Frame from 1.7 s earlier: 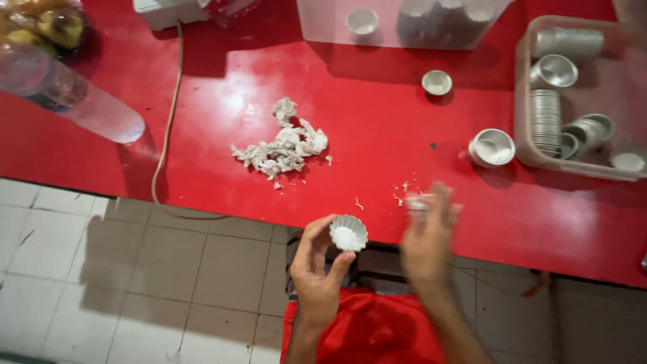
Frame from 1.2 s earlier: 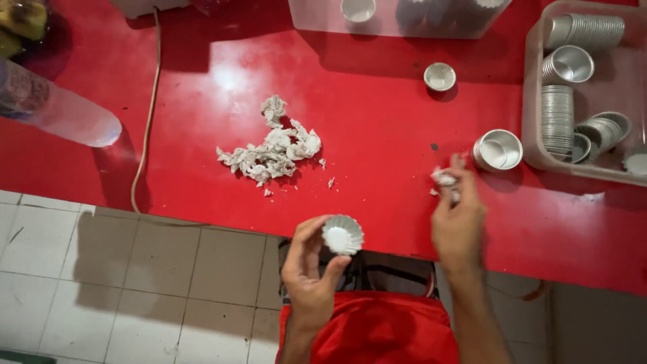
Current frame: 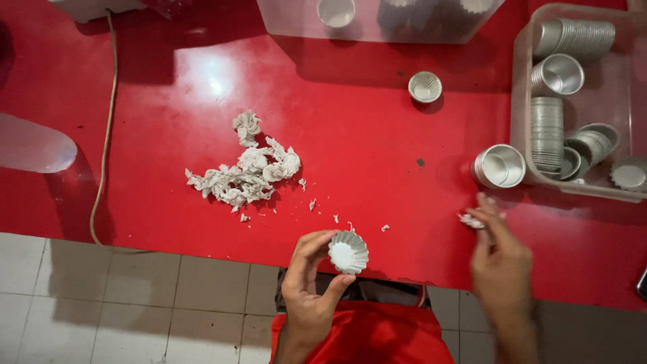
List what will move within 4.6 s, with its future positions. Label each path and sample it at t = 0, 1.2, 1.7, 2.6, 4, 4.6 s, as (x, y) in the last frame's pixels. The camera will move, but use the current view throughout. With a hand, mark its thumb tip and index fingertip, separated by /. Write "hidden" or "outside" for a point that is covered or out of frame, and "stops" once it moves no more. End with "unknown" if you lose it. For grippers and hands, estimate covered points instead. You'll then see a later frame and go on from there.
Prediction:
small fluted metal tart mold: (348, 253) (340, 262) (309, 279) (332, 244) (380, 249) (385, 254)
crumpled white tissue wad: (471, 219) (323, 165) (313, 207) (410, 219) (385, 236) (396, 246)
left hand: (350, 269)/(332, 234) (344, 281)/(323, 246) (313, 299)/(291, 263) (333, 263)/(319, 225) (385, 265)/(376, 227) (385, 260)/(390, 231)
right hand: (484, 235)/(469, 210) (334, 174)/(311, 158) (320, 212)/(306, 197) (419, 229)/(412, 208) (386, 249)/(386, 236) (400, 257)/(388, 249)

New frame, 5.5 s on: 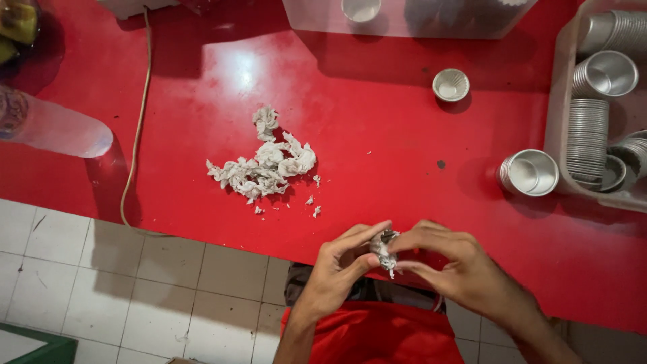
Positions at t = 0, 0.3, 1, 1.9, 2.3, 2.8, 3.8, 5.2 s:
small fluted metal tart mold: (383, 249) (383, 249) (398, 246) (402, 260) (393, 243) (393, 243) (365, 232) (346, 233)
crumpled white tissue wad: (388, 255) (390, 258) (407, 232) (410, 253) (420, 255) (405, 236) (437, 251) (363, 242)
left hand: (381, 257)/(390, 222) (384, 258)/(392, 223) (396, 260)/(404, 230) (400, 266)/(410, 239) (394, 259)/(396, 221) (395, 260)/(399, 225) (367, 248)/(363, 210) (349, 252)/(344, 211)
right hand: (395, 270)/(387, 254) (393, 267)/(383, 250) (400, 250)/(402, 243) (423, 266)/(412, 254) (433, 273)/(419, 262) (407, 254)/(398, 245) (454, 285)/(447, 238) (371, 255)/(366, 240)

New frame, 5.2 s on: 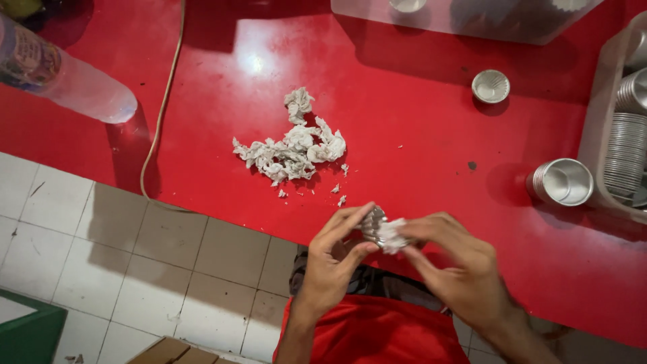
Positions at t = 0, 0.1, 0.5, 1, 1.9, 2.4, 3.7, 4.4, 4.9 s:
small fluted metal tart mold: (373, 225) (380, 230) (378, 232) (379, 233) (393, 236) (401, 240) (406, 246) (390, 238) (393, 244)
crumpled white tissue wad: (392, 236) (389, 230) (390, 239) (390, 249) (406, 246) (416, 250) hidden (448, 234) (444, 241)
left hand: (376, 244)/(372, 203) (385, 247)/(384, 210) (383, 249)/(381, 210) (386, 252)/(383, 211) (398, 254)/(399, 212) (406, 257)/(407, 215) (400, 267)/(411, 229) (392, 256)/(390, 218) (379, 260)/(389, 220)
right hand: (399, 249)/(396, 234) (384, 246)/(385, 231) (384, 242)/(380, 231) (387, 252)/(383, 246) (406, 248)/(395, 236) (410, 251)/(403, 244) (417, 244)/(411, 231) (465, 232)/(442, 220) (456, 249)/(460, 237)

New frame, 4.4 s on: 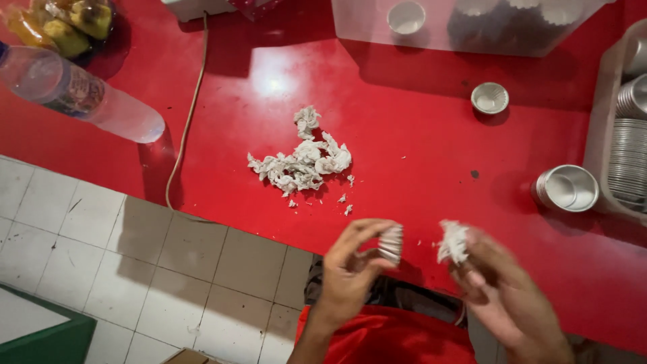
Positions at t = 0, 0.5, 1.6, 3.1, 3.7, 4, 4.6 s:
small fluted metal tart mold: (390, 244) (396, 250) (414, 249) (455, 258) (454, 262) (456, 254) (475, 251)
crumpled white tissue wad: (453, 242) (447, 248) (431, 250) (469, 270) (493, 259) (478, 276) (472, 251)
left hand: (392, 261)/(391, 225) (380, 264)/(392, 227) (404, 263)/(411, 230) (454, 283)/(450, 235) (455, 285)/(456, 240) (459, 283)/(441, 236) (470, 275)/(475, 227)
right hand: (469, 240)/(446, 228) (459, 256)/(462, 244) (439, 255)/(428, 240) (463, 279)/(466, 272) (491, 272)/(503, 251) (470, 288)/(468, 279) (475, 255)/(470, 246)

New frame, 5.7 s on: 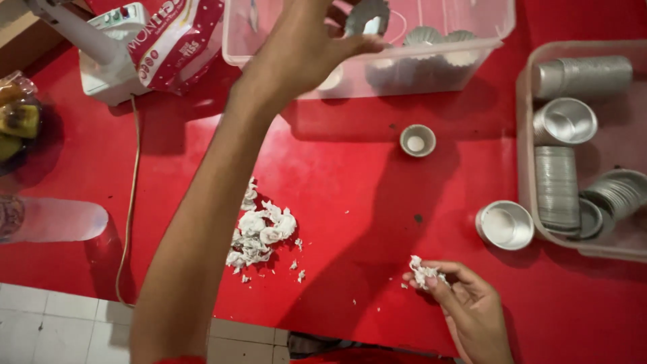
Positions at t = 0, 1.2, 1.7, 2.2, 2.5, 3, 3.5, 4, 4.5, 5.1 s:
small fluted metal tart mold: (367, 20) (381, 51) stops
crumpled white tissue wad: (425, 274) (431, 279) (436, 280) (470, 285) (494, 286) (504, 291) (510, 303) (518, 309) (502, 299) (504, 307)
small fluted metal tart mold: outside outside outside outside outside outside outside outside (442, 222) (447, 214)
left hand: (386, 43)/outside (380, 56)/(380, 42) (389, 36)/(374, 26) (523, 158)/(532, 123) (521, 237)/(524, 220) (581, 242)/(596, 185) outside outside (423, 203)/(416, 208) (580, 206)/(621, 205)
right hand: (430, 281)/(423, 266) (436, 286)/(431, 272) (440, 288)/(437, 274) (470, 291)/(466, 276) (494, 297)/(495, 275) (498, 300)/(507, 279) (505, 312)/(511, 295) (516, 318)/(519, 302) (506, 310)/(507, 291) (505, 317)/(506, 298)

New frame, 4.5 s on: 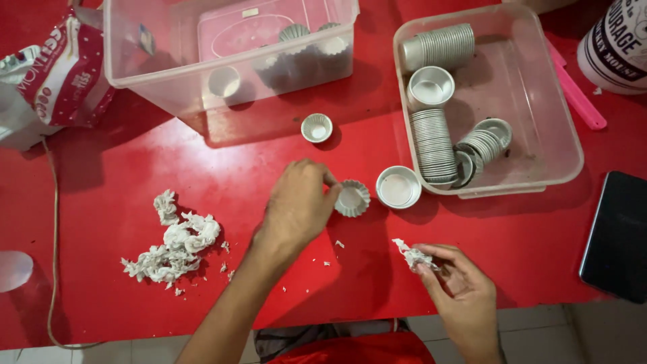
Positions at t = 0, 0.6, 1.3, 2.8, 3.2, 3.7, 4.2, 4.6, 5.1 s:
crumpled white tissue wad: (416, 257) (419, 264) (422, 267) (413, 262) (407, 260) (401, 264) (379, 282) (371, 268) (337, 289)
small fluted metal tart mold: (351, 198) (348, 189) (348, 189) (348, 189) (354, 201) (377, 278) (356, 290) (329, 284) (321, 297)
wider fluted metal tart mold: hidden hidden (482, 127) (343, 161) stops
short stack of fluted metal molds: (485, 142) (493, 139) hidden (460, 131) stops
left hand: (336, 185)/(332, 191) (462, 159)/(489, 151) (469, 92)/(476, 98) (360, 208)/(328, 187) (364, 219)/(343, 187) (387, 292)/(381, 252) (371, 303)/(375, 269) (330, 295)/(338, 257) (332, 310)/(342, 266)
right hand: (420, 266)/(419, 248) (421, 273)/(420, 256) (426, 276)/(425, 258) (417, 271)/(420, 249) (415, 271)/(422, 250) (394, 266)/(392, 254) (370, 276)/(372, 278) (387, 272)/(384, 266) (340, 300)/(329, 282)

